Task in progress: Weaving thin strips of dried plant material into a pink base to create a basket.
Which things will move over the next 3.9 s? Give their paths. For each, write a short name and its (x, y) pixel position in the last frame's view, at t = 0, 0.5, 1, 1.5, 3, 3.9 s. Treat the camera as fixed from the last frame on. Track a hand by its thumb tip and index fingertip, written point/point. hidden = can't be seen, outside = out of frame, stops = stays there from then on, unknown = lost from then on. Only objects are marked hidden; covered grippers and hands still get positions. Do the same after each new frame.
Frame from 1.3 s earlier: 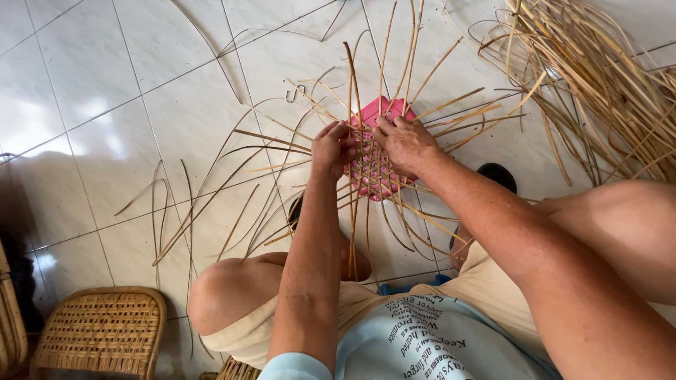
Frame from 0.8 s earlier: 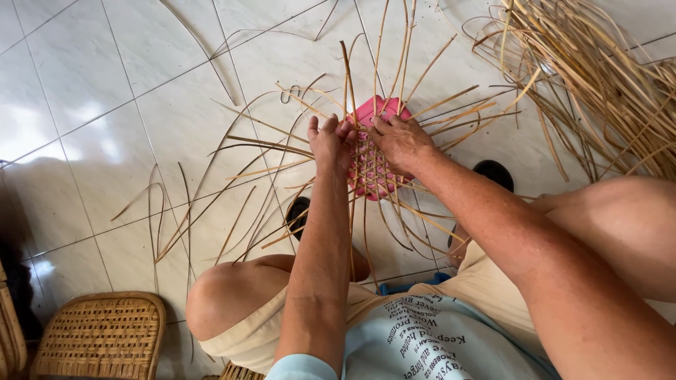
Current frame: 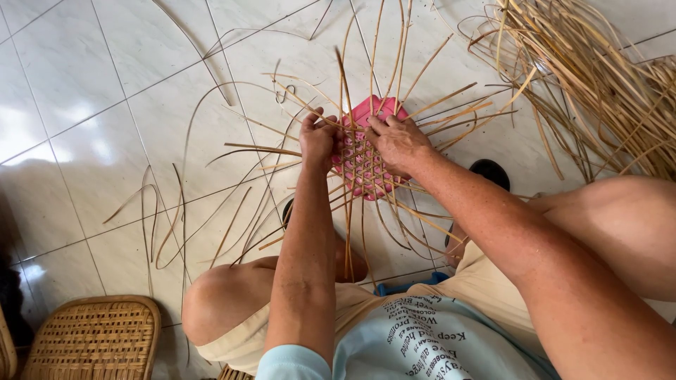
long thin rattan weaving strip: (209, 92) (228, 36) (302, 53) (289, 195) (212, 192) (249, 214)
left hand: (333, 128)/(321, 112) (363, 124)/(362, 123) (344, 107)/(344, 110) (352, 113)/(354, 117) (304, 158)/(307, 148) (349, 133)/(350, 133)

